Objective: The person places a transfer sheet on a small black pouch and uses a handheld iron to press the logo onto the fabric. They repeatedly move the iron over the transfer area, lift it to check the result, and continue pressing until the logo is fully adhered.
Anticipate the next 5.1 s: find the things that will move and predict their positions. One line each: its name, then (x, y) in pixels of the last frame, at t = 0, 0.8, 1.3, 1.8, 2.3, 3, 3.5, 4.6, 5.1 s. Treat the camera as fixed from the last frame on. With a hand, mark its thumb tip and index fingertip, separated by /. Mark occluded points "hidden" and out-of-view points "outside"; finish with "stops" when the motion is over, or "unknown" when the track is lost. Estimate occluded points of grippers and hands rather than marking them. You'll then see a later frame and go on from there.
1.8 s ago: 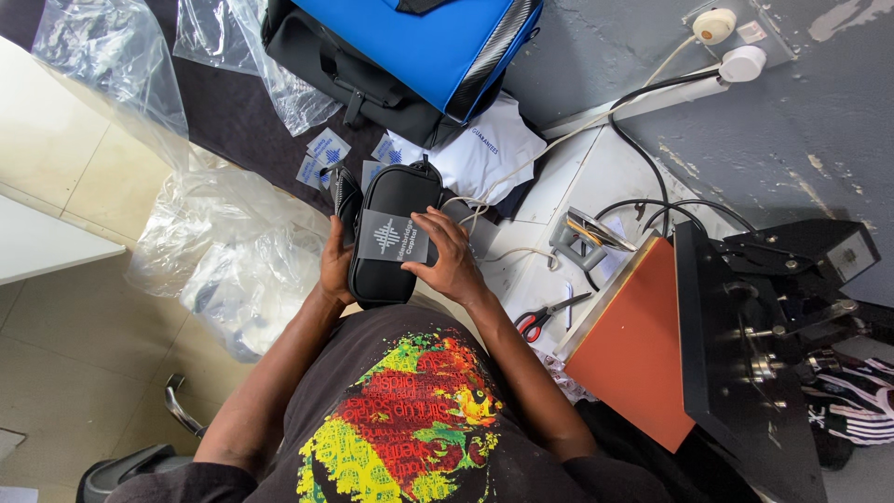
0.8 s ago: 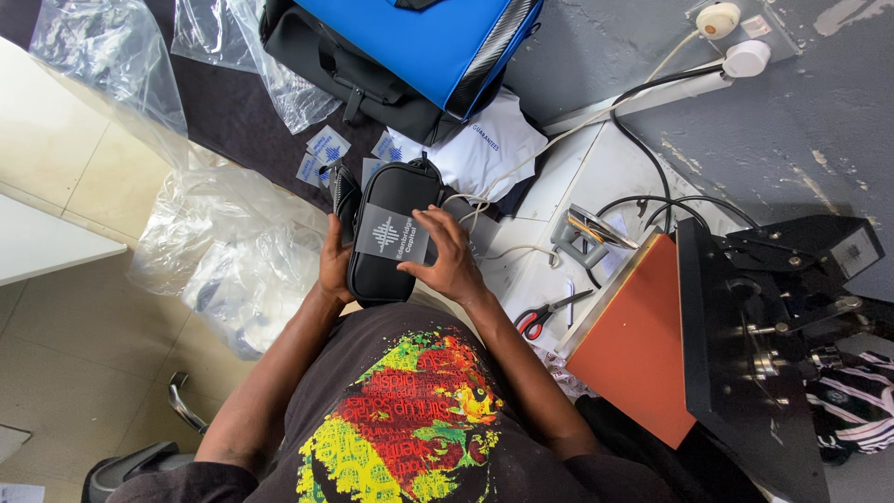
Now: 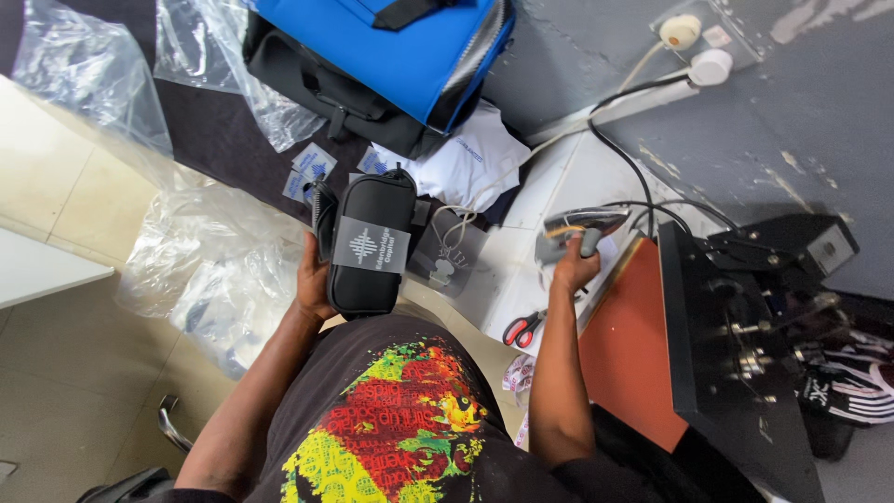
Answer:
black zip pouch: (370, 245) (389, 235) (397, 235) (401, 230) (403, 231) (399, 234) (394, 237) stops
translucent logo transfer sheet: (372, 246) (390, 239) (397, 241) (399, 236) (401, 236) (401, 240) (396, 241) stops
grey handheld iron: (578, 238) (433, 264) (425, 263) (428, 265) (428, 267) (431, 271) (427, 272) (475, 237) (466, 235)
left hand: (309, 237)/(362, 233) (335, 222)/(393, 232) (351, 225)/(402, 237) (356, 221)/(409, 232) (359, 220)/(410, 230) (356, 224)/(405, 231) (348, 228)/(396, 237) (358, 223)/(395, 235) (354, 223)/(394, 236)
right hand: (575, 233)/(574, 243) (436, 268)/(452, 266) (436, 264)/(448, 270) (438, 265)/(452, 271) (438, 266)/(453, 271) (437, 267)/(453, 274) (440, 266)/(454, 274) (448, 269)/(466, 252) (448, 259)/(474, 255)

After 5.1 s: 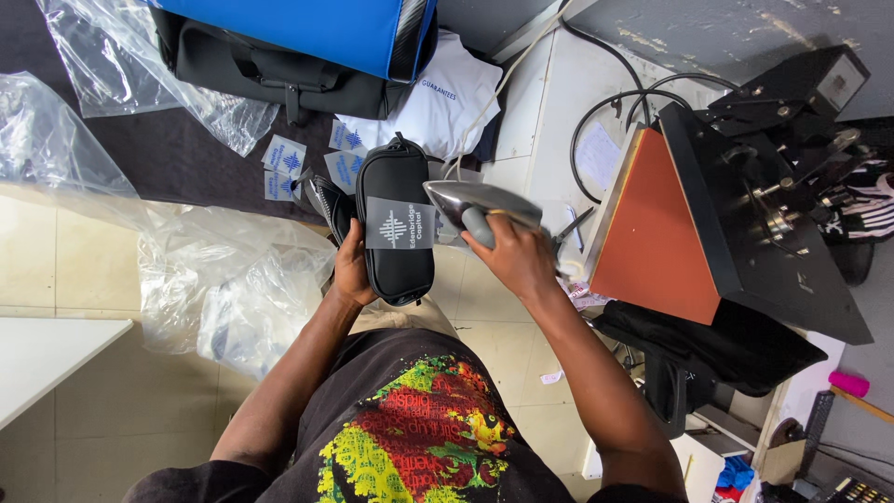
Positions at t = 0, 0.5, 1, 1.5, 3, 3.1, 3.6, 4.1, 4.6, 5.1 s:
black zip pouch: (395, 224) (408, 222) (413, 221) (412, 215) (395, 226) stops
translucent logo transfer sheet: (400, 225) (419, 230) (421, 229) (418, 222) (417, 216) (419, 215) (421, 219) (422, 218) (414, 226) (404, 228)
grey handheld iron: (486, 212) (466, 271) (458, 270) (446, 265) (483, 189) (484, 191) (494, 189) (501, 201) (508, 215) (507, 234)
left hand: (354, 217)/(398, 218) (373, 226)/(418, 224) (377, 231)/(422, 230) (371, 218)/(427, 219) (348, 223)/(400, 222) (349, 222)/(401, 221) (354, 220)/(404, 222) stops
right hand: (466, 232)/(493, 220) (472, 254)/(484, 245) (464, 250)/(475, 248) (451, 243)/(463, 242) (479, 219)/(480, 221) (477, 218)/(481, 224) (483, 215)/(491, 220) (490, 235)/(503, 230) (491, 239)/(507, 241) (492, 264)/(506, 260)

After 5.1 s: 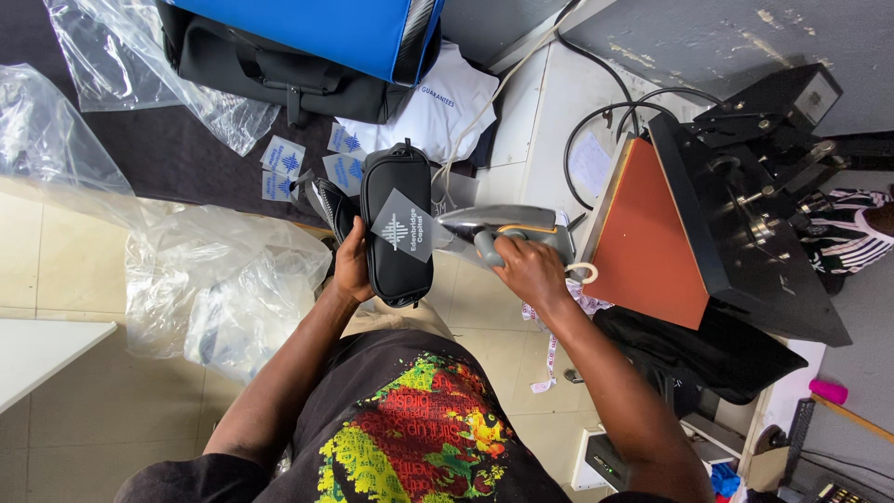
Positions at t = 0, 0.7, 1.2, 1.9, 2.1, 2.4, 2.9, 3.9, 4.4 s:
grey handheld iron: (506, 232) (464, 258) (452, 259) (449, 257) (450, 253) (459, 261) (455, 277) (455, 268) (448, 245)
left hand: (358, 215)/(401, 218) (360, 219)/(406, 221) (367, 220)/(414, 222) (364, 219)/(411, 219) (367, 216)/(400, 210) (366, 230)/(390, 226) (342, 234)/(401, 231) stops
right hand: (491, 262)/(505, 257) (465, 266)/(482, 250) (451, 247)/(468, 240) (449, 245)/(467, 240) (451, 244)/(468, 242) (459, 263)/(476, 257) (453, 285)/(467, 274) (453, 279)/(468, 270) (449, 255)/(465, 245)

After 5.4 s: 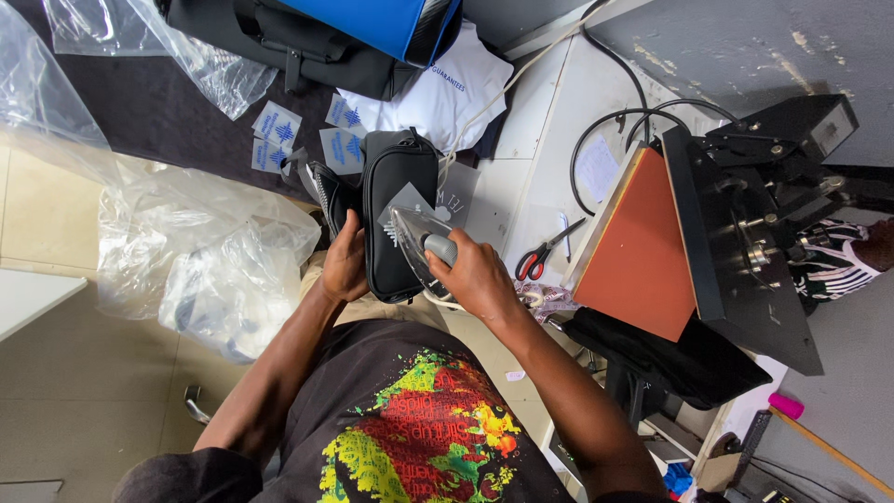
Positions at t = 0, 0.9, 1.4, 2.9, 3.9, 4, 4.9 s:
black zip pouch: (398, 217) (388, 223) (374, 217) (379, 201) (407, 201) (409, 200) (352, 226)
translucent logo transfer sheet: (407, 210) (441, 188) hidden (475, 194) hidden hidden hidden
grey handheld iron: (426, 251) (482, 236) (514, 252) (582, 199) (579, 191) stops
left hand: (353, 211)/(403, 214) (356, 210)/(382, 205) (352, 206)/(362, 209) (332, 189)/(369, 191) (371, 198)/(399, 192) (374, 195)/(406, 191) (311, 235)/(332, 229)
right hand: (428, 252)/(447, 244) (485, 246)/(508, 253) (516, 254)/(533, 264) (580, 210)/(588, 209) (378, 154)/(383, 145) (384, 160)/(387, 153) (427, 179)/(428, 182)

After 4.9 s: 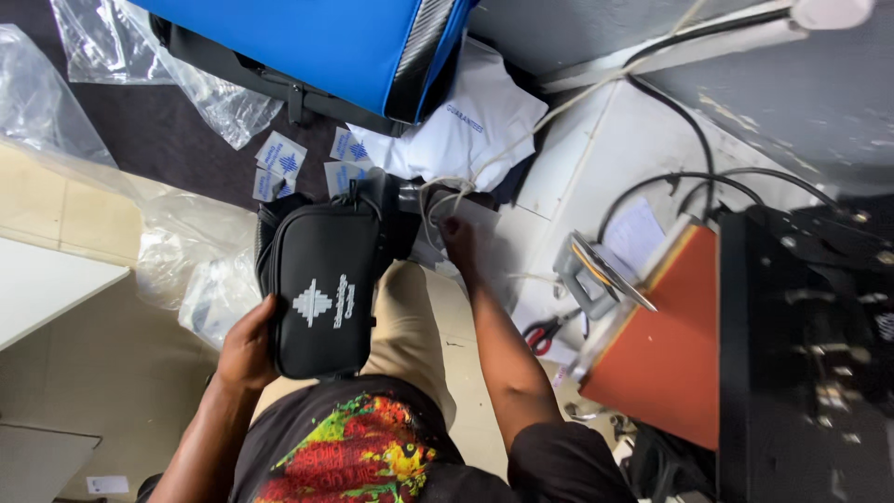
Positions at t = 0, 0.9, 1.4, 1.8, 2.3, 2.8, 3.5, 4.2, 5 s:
black zip pouch: (323, 289) (347, 292) (343, 291) (336, 304) (315, 337) (313, 345) (310, 344) (325, 309) (328, 300)
translucent logo transfer sheet: hidden (422, 235) (339, 309) (335, 312) (314, 339) (318, 346) (315, 347) (328, 312) (326, 303)
grey handheld iron: (601, 277) (601, 277) (601, 277) (601, 277) (601, 277) (602, 268) (402, 387) (364, 358) (357, 361)
left hand: (272, 300)/(300, 291) (305, 303)/(324, 290) (319, 308)/(338, 294) (321, 321)/(326, 318) (311, 340)/(313, 346) (313, 352)/(310, 361) (316, 351)/(305, 361) (266, 305)/(318, 284) (300, 313)/(328, 300)
right hand: (438, 221)/(441, 223) (417, 240)/(428, 249) (347, 316)/(351, 342) (365, 305)/(356, 336) (480, 296)/(492, 293) (578, 272)/(593, 281) (405, 370)/(430, 342) (387, 357)/(393, 335) (380, 362)/(392, 340)

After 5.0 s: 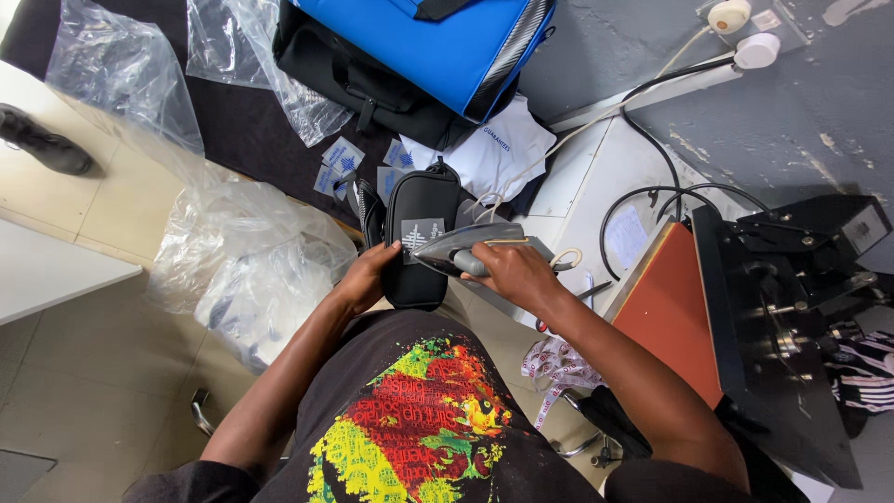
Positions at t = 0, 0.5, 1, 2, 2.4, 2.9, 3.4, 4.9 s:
grey handheld iron: (472, 250) (467, 250) (469, 250) (462, 253) (441, 251) stops
left hand: (401, 244)/(417, 241) (394, 246)/(417, 253) (395, 250)/(418, 257) (397, 241)/(388, 263) (399, 241)/(404, 248) (382, 231)/(398, 229) (388, 232)/(406, 229) (400, 235)/(418, 231)
right hand: (468, 277)/(480, 258) (474, 273)/(471, 256) (490, 270)/(468, 252) (461, 268)/(478, 253) (443, 261)/(460, 241) (448, 267)/(464, 247) stops

